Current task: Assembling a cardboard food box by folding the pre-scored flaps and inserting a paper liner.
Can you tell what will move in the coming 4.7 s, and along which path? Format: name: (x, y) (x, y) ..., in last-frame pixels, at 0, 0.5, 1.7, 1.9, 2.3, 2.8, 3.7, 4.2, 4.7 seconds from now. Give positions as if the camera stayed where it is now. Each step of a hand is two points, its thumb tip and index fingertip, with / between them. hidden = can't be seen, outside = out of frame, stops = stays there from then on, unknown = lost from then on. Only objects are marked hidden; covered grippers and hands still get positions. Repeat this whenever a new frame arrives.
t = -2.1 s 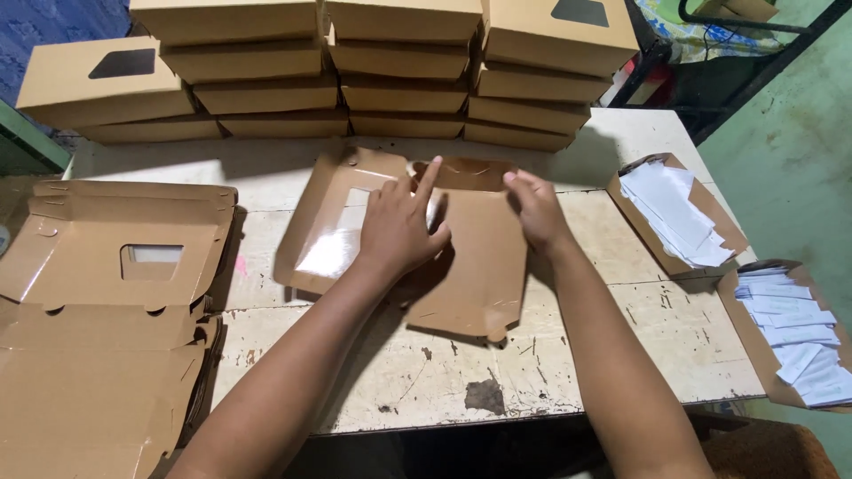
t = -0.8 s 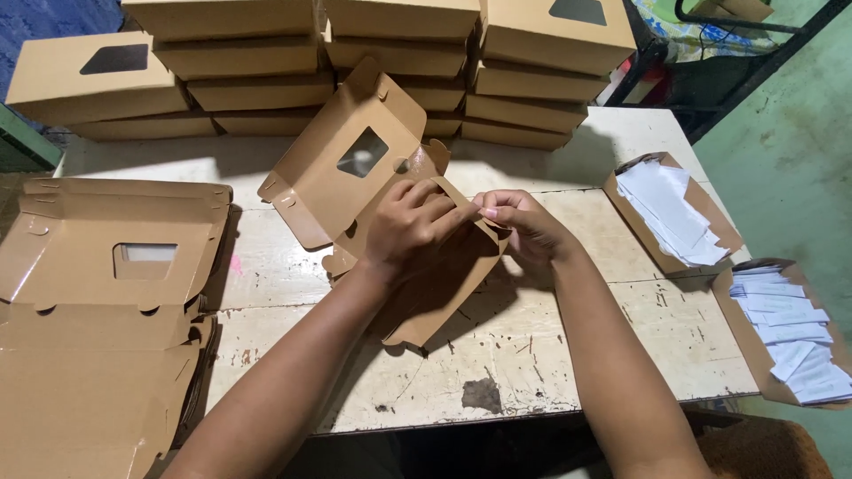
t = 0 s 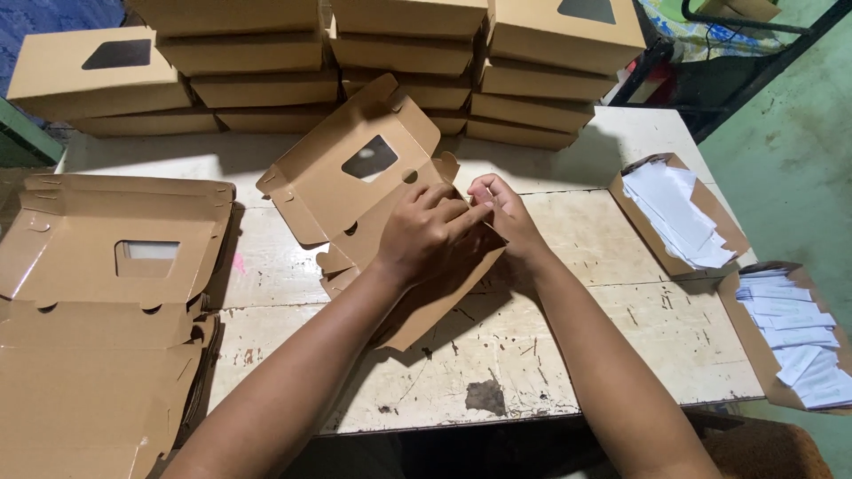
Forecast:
brown cardboard food box with window: (389, 213) (369, 210) (413, 209) (411, 209) (412, 213) (404, 211) (396, 213) (399, 170) (368, 143)
left hand: (480, 224)/(484, 205) (458, 200)/(463, 178) (460, 217)/(464, 222) (463, 213)/(472, 212) (468, 215)/(479, 216) (468, 218)/(478, 219) (472, 229)/(468, 208) (509, 323)/(488, 309) (417, 215)/(423, 230)
right hand: (479, 185)/(472, 193) (467, 205)/(476, 203) (520, 223)/(503, 202) (510, 213)/(521, 217) (486, 217)/(519, 212) (488, 222)/(501, 202) (491, 225)/(498, 215) (507, 211)/(530, 205) (458, 250)/(452, 242)

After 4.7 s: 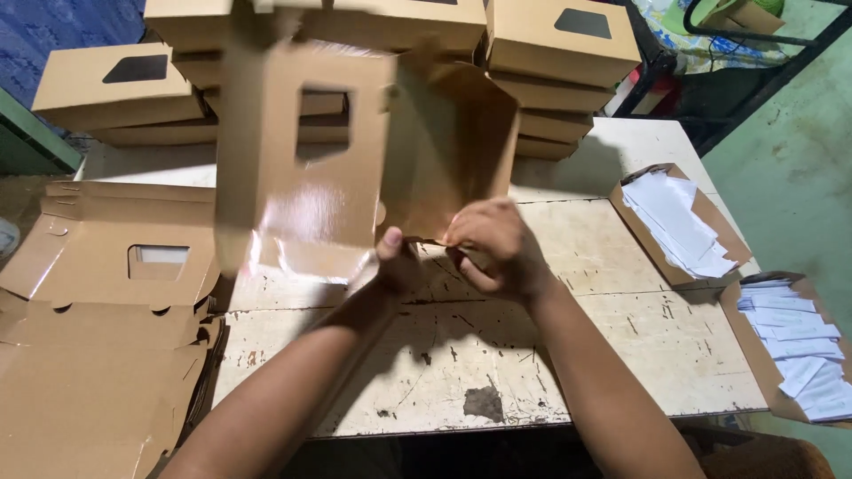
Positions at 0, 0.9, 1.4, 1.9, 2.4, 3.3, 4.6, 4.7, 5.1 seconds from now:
brown cardboard food box with window: (373, 153) (504, 221) (505, 218) (497, 201) (467, 155) (441, 159) (413, 163) (413, 160) (423, 164)
left hand: (420, 222)/(426, 237) (450, 210)/(456, 173) (441, 202)/(448, 165) (459, 206)/(461, 170) (420, 184)/(436, 158) (366, 147)/(383, 177) (479, 231)/(457, 226) (472, 230)/(458, 225) (474, 226)/(459, 223)
right hand: (459, 257)/(454, 249) (443, 234)/(457, 205) (481, 260)/(487, 232) (428, 242)/(431, 200) (433, 249)/(423, 213) (504, 192)/(486, 180) (475, 211)/(474, 189) (473, 211)/(471, 189) (479, 213)/(481, 191)

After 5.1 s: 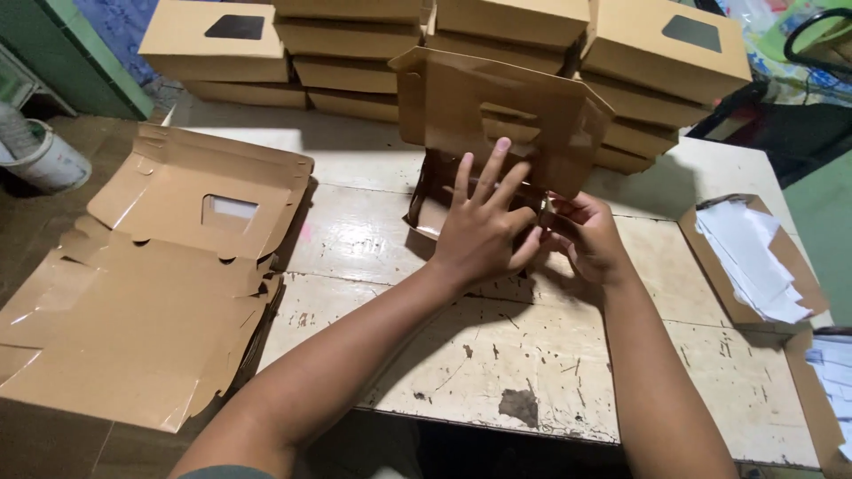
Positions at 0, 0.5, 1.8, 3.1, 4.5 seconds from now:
brown cardboard food box with window: (493, 157) (494, 148) (466, 191) (474, 190) (545, 198)
left hand: (538, 228)/(522, 222) (537, 226)/(518, 226) (532, 213)/(530, 207) (542, 213)/(538, 208) (465, 158)/(448, 112)
right hand: (540, 216)/(545, 194) (536, 224)/(538, 202) (556, 205)/(557, 203) (557, 202)/(558, 207) (646, 181)/(662, 178)

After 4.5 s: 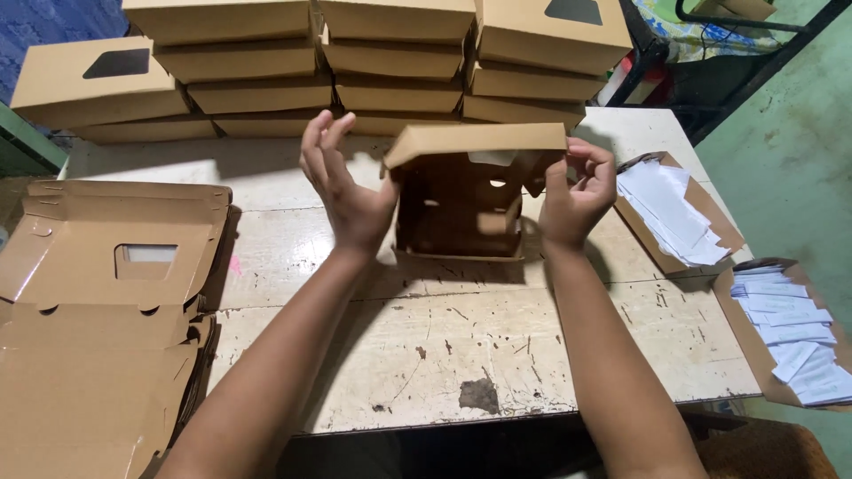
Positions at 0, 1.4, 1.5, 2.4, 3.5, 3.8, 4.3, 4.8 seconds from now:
brown cardboard food box with window: (469, 189) (517, 191) (516, 191) (521, 193) (470, 188) (474, 192) (475, 197) (464, 209)
left hand: (384, 163)/(353, 121) (445, 191)/(445, 183) (445, 194)/(447, 187) (456, 200)/(456, 196) (411, 174)/(424, 156) (419, 194)/(428, 156) (424, 198)/(429, 185) (401, 213)/(417, 194)
right hand: (560, 157)/(573, 152) (464, 191)/(467, 196) (461, 192)/(464, 196) (460, 194)/(460, 199) (522, 181)/(531, 198) (511, 209)/(507, 195) (506, 206)/(511, 196) (575, 180)/(568, 146)

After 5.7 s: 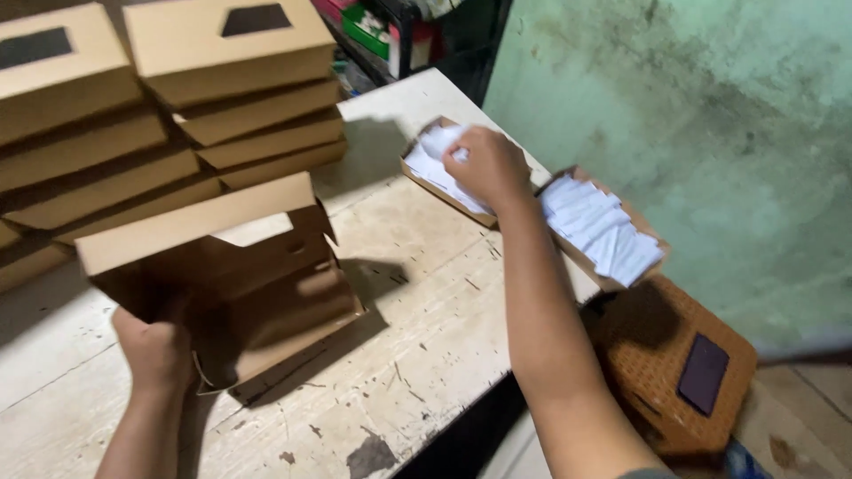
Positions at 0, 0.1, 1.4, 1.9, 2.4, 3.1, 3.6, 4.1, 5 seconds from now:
brown cardboard food box with window: (226, 282) (220, 279) (271, 271) (269, 264) (236, 278) (237, 272) (276, 270) (277, 261) (276, 242)
white paper liner sheet: (443, 142) (443, 143) (242, 355) (261, 320) (273, 318) stops
narrow white paper strip: hidden hidden hidden hidden hidden (599, 196) (305, 219) (270, 313) (260, 289)
left hand: (190, 296)/(187, 282) (193, 282)/(177, 276) (207, 300)/(199, 285) (198, 297)/(195, 297) (194, 294)/(189, 285) (191, 286)/(185, 276) (207, 306)/(209, 278) (205, 302)/(213, 289) (189, 271)/(166, 235)
right hand: (452, 154)/(454, 162) (450, 144)/(450, 144) (261, 370)/(259, 370) (269, 377)/(269, 361) (502, 160)/(491, 149) (614, 210)/(609, 193) (342, 223)/(337, 242) (273, 301)/(274, 294) (366, 224)/(351, 195)

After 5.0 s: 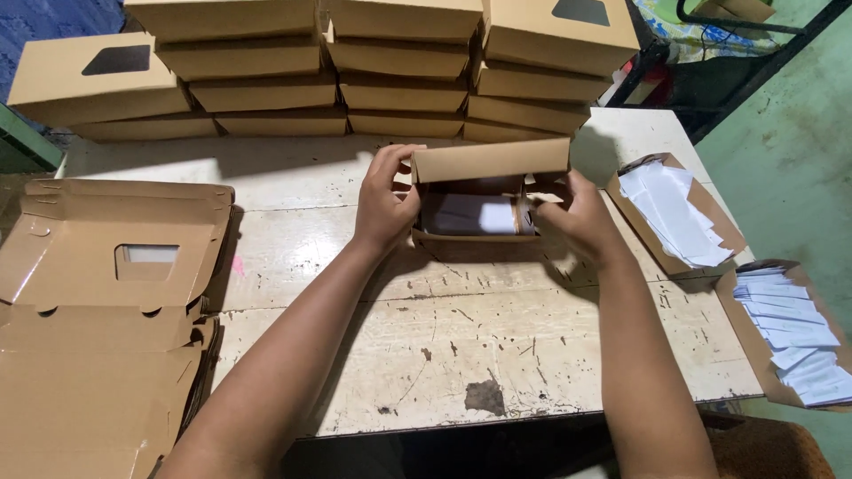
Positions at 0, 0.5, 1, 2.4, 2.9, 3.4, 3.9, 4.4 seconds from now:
brown cardboard food box with window: (485, 190) (488, 189) (481, 187) (501, 187) (514, 194) (504, 198) (488, 217) (471, 217)
left hand: (422, 179)/(424, 146) (426, 208)/(441, 152) (442, 203)/(438, 148) (443, 217)/(443, 152) (447, 218)/(451, 155) (450, 203)/(455, 166) (436, 204)/(449, 152) (421, 206)/(440, 171)
right hand: (559, 213)/(555, 184) (541, 233)/(527, 165) (523, 224)/(525, 168) (493, 223)/(499, 171) (472, 238)/(483, 179) (458, 238)/(467, 191) (526, 182)/(523, 181) (517, 175)/(520, 183)

